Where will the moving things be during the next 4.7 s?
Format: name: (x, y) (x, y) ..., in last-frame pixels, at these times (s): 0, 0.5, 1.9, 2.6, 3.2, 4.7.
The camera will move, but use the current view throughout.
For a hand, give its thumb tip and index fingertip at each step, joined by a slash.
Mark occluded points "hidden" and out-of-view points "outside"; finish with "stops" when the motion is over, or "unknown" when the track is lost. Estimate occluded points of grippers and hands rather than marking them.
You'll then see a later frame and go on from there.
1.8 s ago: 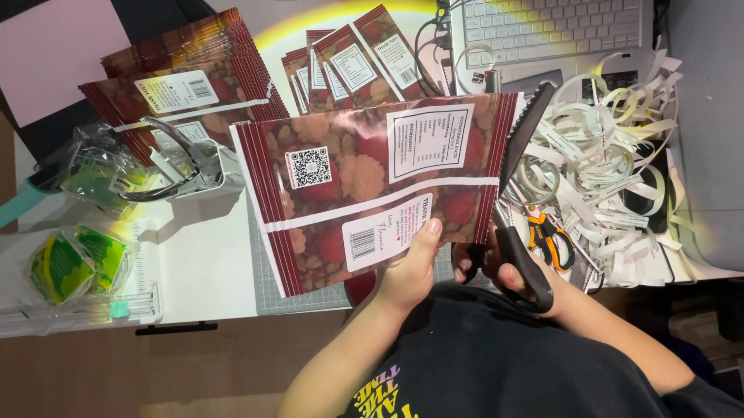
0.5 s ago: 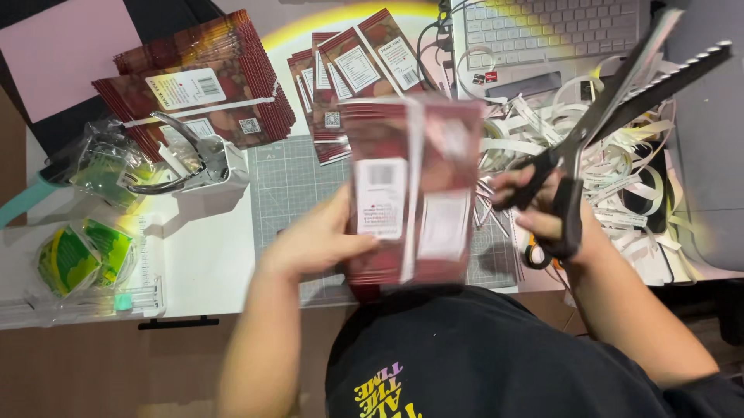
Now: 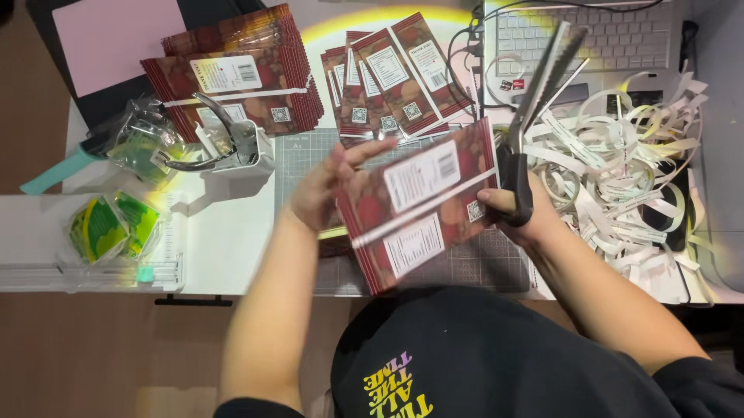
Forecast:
maroon printed pouch with crimped ends: (421, 207) (407, 169) (376, 142) (375, 136) (381, 173) (388, 172)
black-handled pinking shears: (515, 139) (508, 144) (465, 227) (470, 233) (507, 221) (492, 231)
left hand: (341, 140)/(400, 141) (442, 203)/(452, 215) (438, 200)/(437, 185) (362, 191)/(397, 147) (441, 200)/(409, 165) (449, 193)/(422, 172)
right hand: (454, 189)/(468, 182) (466, 188)/(468, 194) (471, 291)/(448, 267) (464, 285)/(465, 268) (483, 285)/(456, 262) (474, 278)/(471, 263)

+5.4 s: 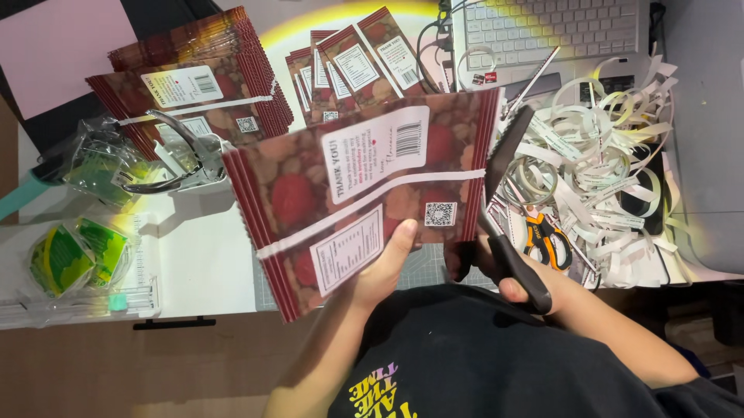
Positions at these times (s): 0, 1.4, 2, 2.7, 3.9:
maroon printed pouch with crimped ends: (366, 195) (379, 208) (381, 209) stops
left hand: (422, 214)/(394, 188) (428, 228)/(472, 248) (428, 223)/(420, 206) (417, 205)/(411, 191) (425, 221)/(405, 196)
right hand: (470, 284)/(441, 264) (505, 286)/(446, 234) (521, 296)/(442, 233) (490, 290)/(472, 287) (476, 288)/(472, 288)

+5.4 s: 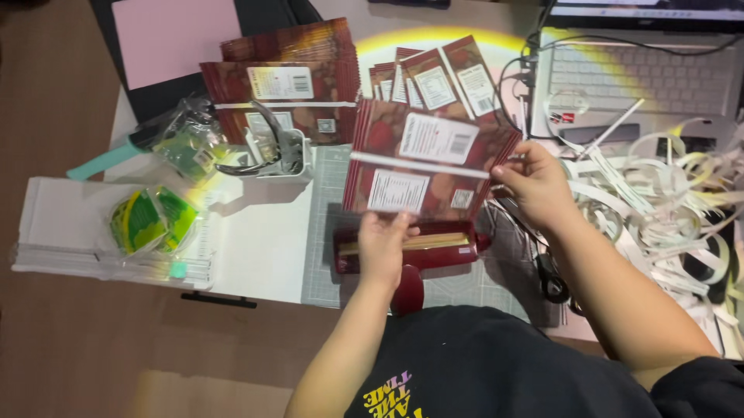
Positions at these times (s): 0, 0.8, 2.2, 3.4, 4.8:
maroon printed pouch with crimped ends: (424, 165) (274, 103) stops
maroon paper crimper: (409, 250) (394, 250) (305, 222) stops
folded maroon wrapper sheet with white inside: (456, 84) (456, 84) (429, 192) (420, 228) (451, 221)
tape roll with green and yellow core: hidden hidden (544, 180) (544, 180) (623, 157)
left hand: (408, 213)/(395, 202) (435, 277)/(444, 221) (429, 214)/(405, 195) (409, 264)/(404, 259) (475, 289)/(482, 252)
right hand: (496, 172)/(504, 153) (334, 103)/(334, 88) (420, 266)/(431, 250) (478, 256)/(487, 231) (637, 175)/(632, 182)

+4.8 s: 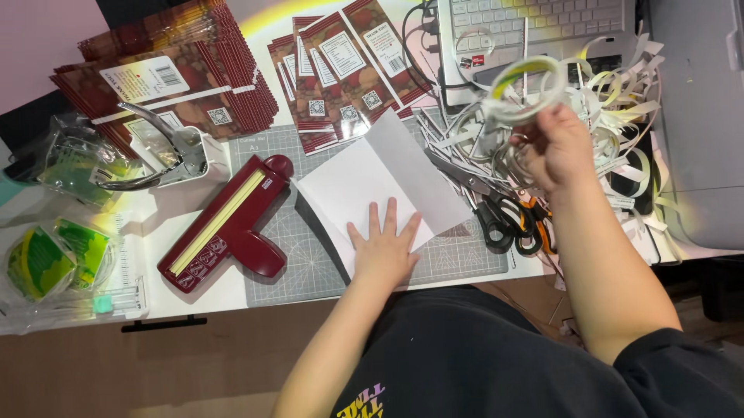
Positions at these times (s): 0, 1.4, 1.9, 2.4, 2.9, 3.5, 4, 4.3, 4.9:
folded maroon wrapper sheet with white inside: (381, 192) (373, 197) (364, 191) (371, 185) (404, 177) (371, 182) stops
tape roll with green and yellow core: (525, 91) (426, 196) (448, 185) (434, 207) (442, 214) (438, 194) (445, 198) (435, 208) (430, 212)
left hand: (416, 255)/(417, 216) (377, 230)/(364, 205) (368, 273)/(381, 244) (374, 276)/(372, 240) (346, 171)/(330, 148) (291, 211)/(299, 194) (382, 271)/(392, 235) (379, 270)/(384, 240) (381, 268)/(385, 248)
right hand: (543, 107)/(539, 115) (399, 211)/(395, 199) (421, 207)/(431, 190) (408, 237)/(417, 220) (419, 245)/(427, 225) (417, 225)/(423, 205) (421, 225)/(428, 209) (414, 242)/(418, 223) (407, 244)/(410, 228)

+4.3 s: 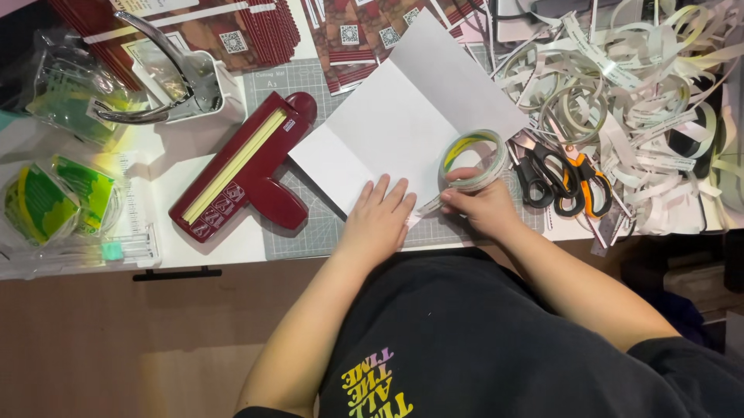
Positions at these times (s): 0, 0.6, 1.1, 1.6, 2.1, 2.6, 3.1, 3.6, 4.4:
tape roll with green and yellow core: (472, 160) (467, 164) (468, 164) (471, 162) (479, 162) (472, 164) (473, 168) (467, 184) (495, 154)
left hand: (406, 226)/(413, 194) (407, 224)/(412, 203) (408, 226)/(418, 209) (407, 231)/(417, 212) (408, 230)/(417, 213) (432, 218)/(434, 197) (431, 254)/(424, 211) (430, 230)/(430, 207) (421, 230)/(422, 201)
right hand: (443, 197)/(449, 177) (437, 199)/(440, 182) (439, 198)/(442, 182) (439, 191)/(443, 176) (444, 187)/(448, 171) (442, 187)/(444, 173) (447, 195)/(447, 173) (436, 213)/(440, 189) (462, 184)/(461, 171)

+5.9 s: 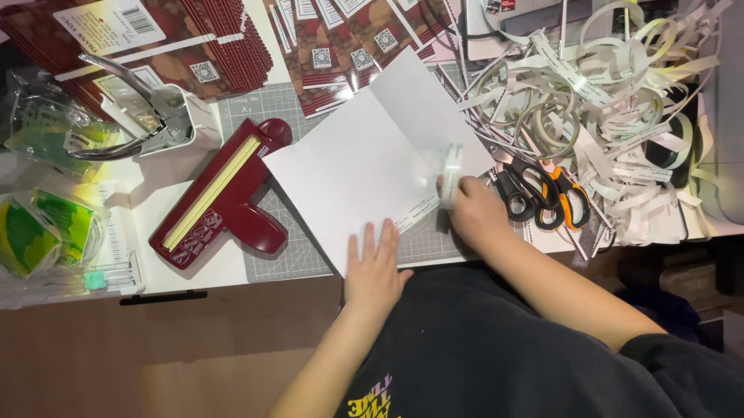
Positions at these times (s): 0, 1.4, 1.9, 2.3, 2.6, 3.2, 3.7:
folded maroon wrapper sheet with white inside: (374, 157) (389, 149) (385, 150) (383, 150) (382, 149) (385, 149) (398, 154)
tape roll with green and yellow core: (451, 174) (414, 189) (410, 190) (406, 193) (405, 192) (402, 192) (396, 194)
orange and black scissors: (558, 188) (527, 265) (503, 266) (497, 256) (497, 253) (573, 243) (574, 198)
left hand: (413, 273)/(395, 230) (411, 219)/(417, 211) (408, 223)/(415, 212) (407, 222)/(413, 213) (407, 220)/(413, 213) (424, 234)/(442, 196) (416, 232)/(449, 208)
right hand: (452, 201)/(452, 195) (538, 281)/(523, 283) (521, 272)/(496, 282) (516, 252)/(491, 270) (517, 251)/(486, 265) (573, 261)/(565, 260) (574, 220)/(588, 183)

